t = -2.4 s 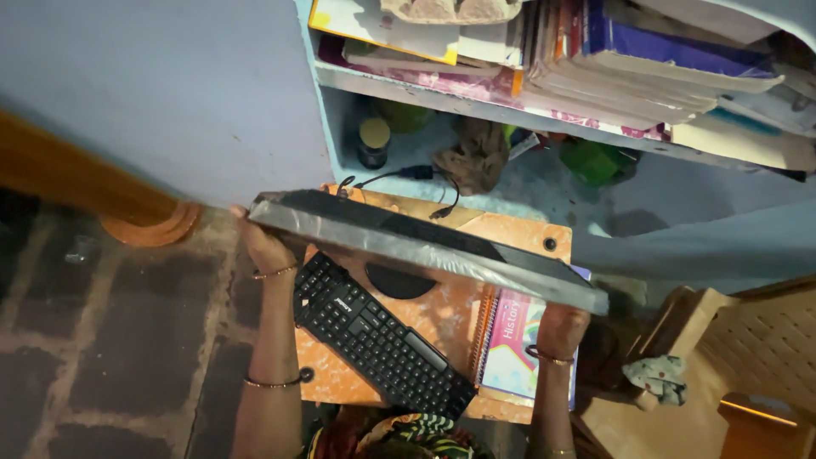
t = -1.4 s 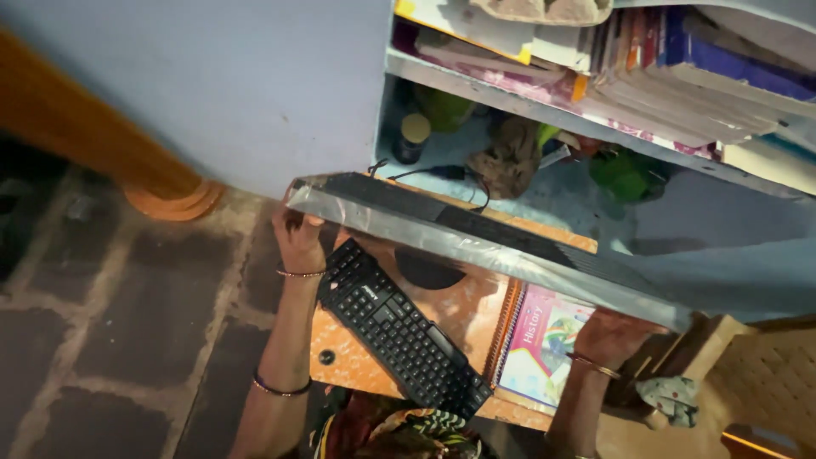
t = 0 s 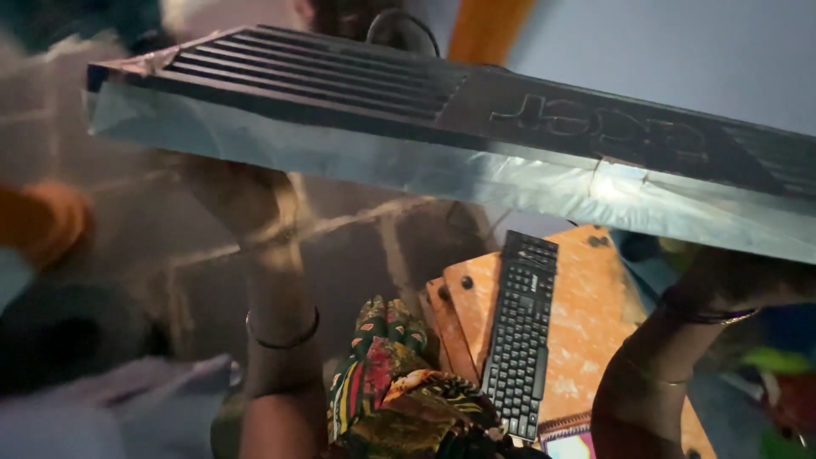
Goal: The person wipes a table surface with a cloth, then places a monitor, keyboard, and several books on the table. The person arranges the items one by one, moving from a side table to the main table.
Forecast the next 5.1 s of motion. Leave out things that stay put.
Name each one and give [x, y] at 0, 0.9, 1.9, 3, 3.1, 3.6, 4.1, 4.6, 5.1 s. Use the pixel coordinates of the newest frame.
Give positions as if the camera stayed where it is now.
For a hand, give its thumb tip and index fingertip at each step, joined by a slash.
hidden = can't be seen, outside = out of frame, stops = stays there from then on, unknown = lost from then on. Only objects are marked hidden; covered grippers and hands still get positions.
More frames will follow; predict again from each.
black computer monitor: [491, 147] [91, 405] outside outside hidden hidden hidden outside outside
black monitor cable: [402, 15] outside outside outside outside outside outside outside outside
left hand: [210, 164]/[211, 121] outside outside unknown
right hand: outside [433, 146]/[431, 84] outside outside unknown

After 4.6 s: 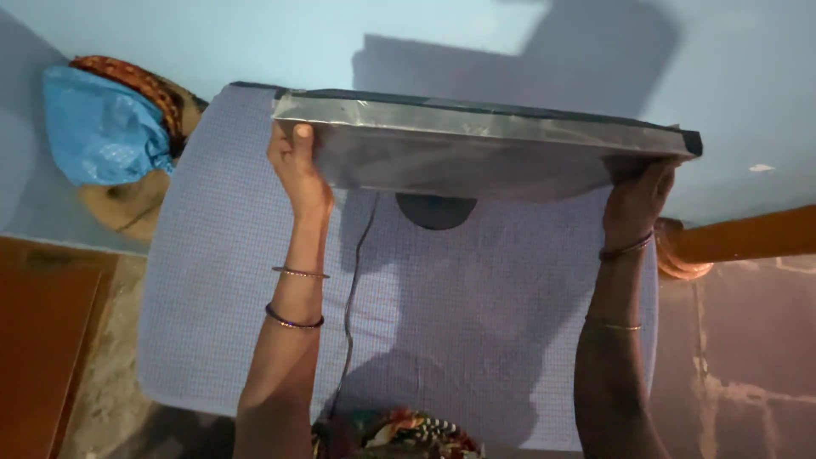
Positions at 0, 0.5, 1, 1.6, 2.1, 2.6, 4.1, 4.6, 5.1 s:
black computer monitor: [474, 147] [479, 130] [481, 130] [467, 133] stops
black monitor cable: [349, 312] [359, 288] [361, 284] [354, 298] [352, 288] [326, 296] [32, 274] [123, 153] [165, 95]
left hand: [307, 129]/[309, 115] [339, 101]/[339, 94] [342, 107]/[340, 96] [338, 197]/[321, 185] [335, 385]/[327, 385] [302, 379]/[301, 389] outside outside outside
right hand: [673, 164]/[668, 135] [650, 144]/[637, 124] [646, 146]/[635, 123] [599, 172]/[585, 158] [418, 298]/[410, 305] [336, 400]/[330, 381] [270, 344]/[260, 341] [395, 323]/[384, 317] [381, 322]/[371, 315]

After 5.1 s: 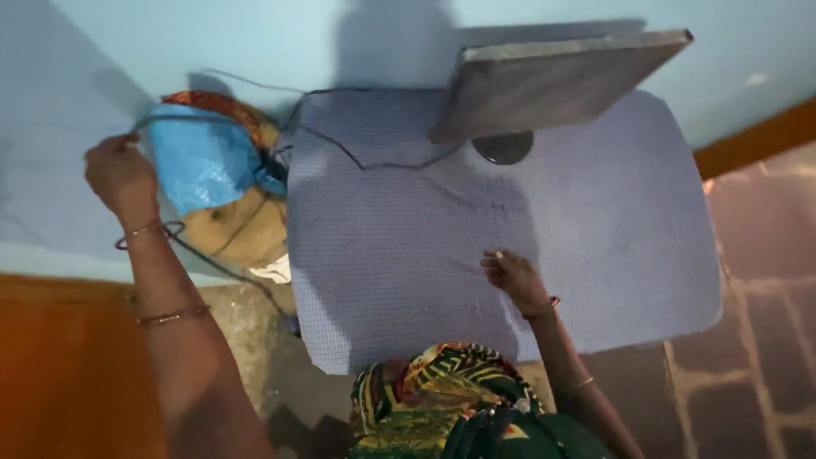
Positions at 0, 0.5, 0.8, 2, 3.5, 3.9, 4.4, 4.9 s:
black computer monitor: [551, 84] [551, 84] [551, 84] [551, 84] [551, 84] [525, 62] [518, 80] [512, 94]
black monitor cable: [274, 121] [317, 71] [364, 87] [359, 141] stops
left hand: [134, 149]/[141, 137] [205, 69]/[202, 47] [259, 99]/[249, 89] [347, 289]/[285, 263] [416, 136]/[393, 93] [436, 106]/[427, 81] [427, 89]/[423, 82] [422, 83]/[415, 80]
right hand: [502, 256]/[488, 256] [519, 262]/[506, 258] [558, 300]/[545, 294] [600, 346]/[575, 346] [648, 224]/[643, 226] [651, 79]/[649, 92] [642, 37]/[653, 44] [638, 57]/[647, 65]

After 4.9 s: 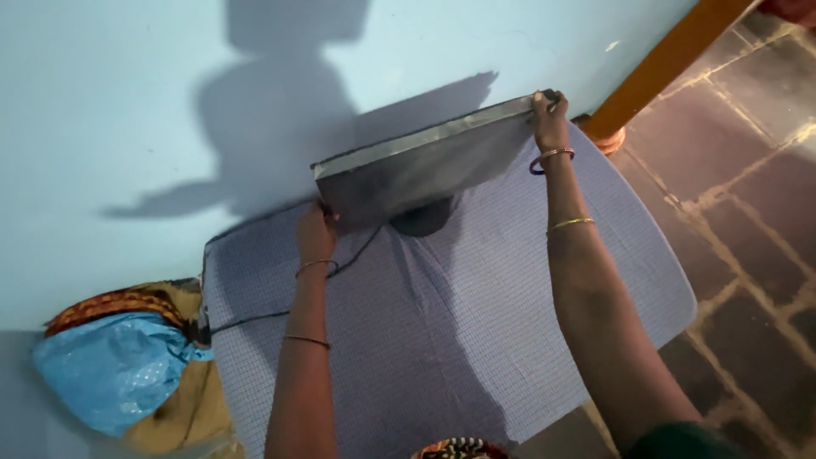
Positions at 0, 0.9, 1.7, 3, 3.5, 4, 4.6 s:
black computer monitor: [431, 163] [440, 131] stops
left hand: [336, 213]/[327, 213] [409, 372]/[391, 337] [411, 380]/[406, 337] [535, 402]/[528, 361] outside/[706, 455] outside outside
right hand: [538, 95]/[550, 93] [458, 347]/[470, 307] [479, 400]/[476, 340] outside outside outside outside

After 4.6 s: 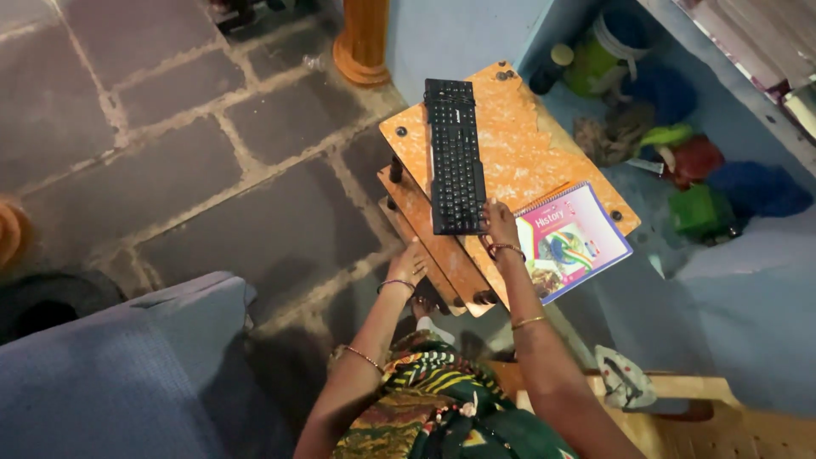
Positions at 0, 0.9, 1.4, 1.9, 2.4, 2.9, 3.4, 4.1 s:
black keyboard: [455, 157] [458, 194] [446, 208] [420, 229] [363, 256] [300, 304] [241, 359] [211, 455]
left hand: [416, 239]/[419, 247] [439, 259]/[444, 266] [400, 266]/[404, 267] [349, 276]/[361, 275] [272, 331]/[299, 322] [196, 400]/[221, 377] outside/[191, 440] outside
right hand: [494, 200]/[485, 205] [481, 209]/[483, 212] [460, 231]/[460, 238] [432, 258]/[435, 260] [447, 190]/[429, 195] [397, 199]/[376, 202] [319, 229]/[302, 230] [237, 300]/[226, 294]

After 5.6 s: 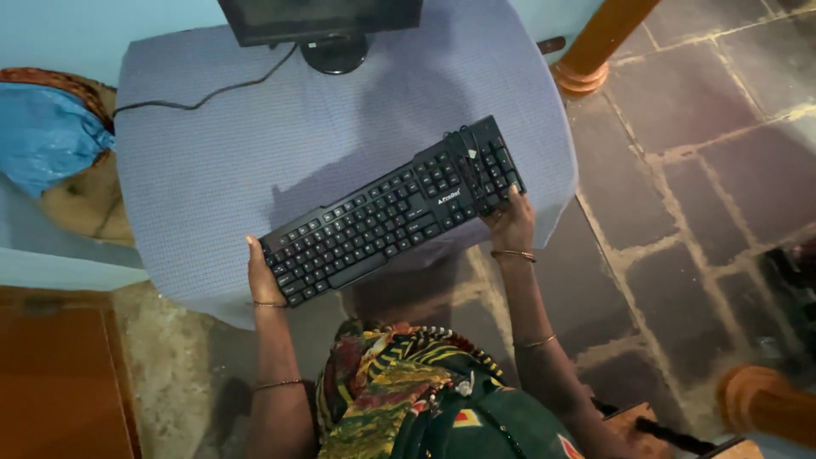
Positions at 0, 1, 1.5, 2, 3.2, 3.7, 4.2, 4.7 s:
black keyboard: [391, 212] [351, 194] [360, 159] [386, 136] [367, 125] [344, 113] [344, 85] [349, 79]
left hand: [247, 239]/[282, 235] [206, 247]/[242, 238] [220, 215]/[252, 210] [257, 210]/[285, 203] [245, 141]/[270, 160] [251, 100]/[256, 120] [256, 68]/[262, 90] [267, 56]/[266, 72]
right hand: [515, 190]/[506, 185] [469, 147]/[457, 147] [467, 111]/[460, 106] [475, 94]/[476, 73] [472, 78]/[457, 84] [432, 94]/[429, 99] [426, 75]/[425, 78] [427, 70]/[428, 72]

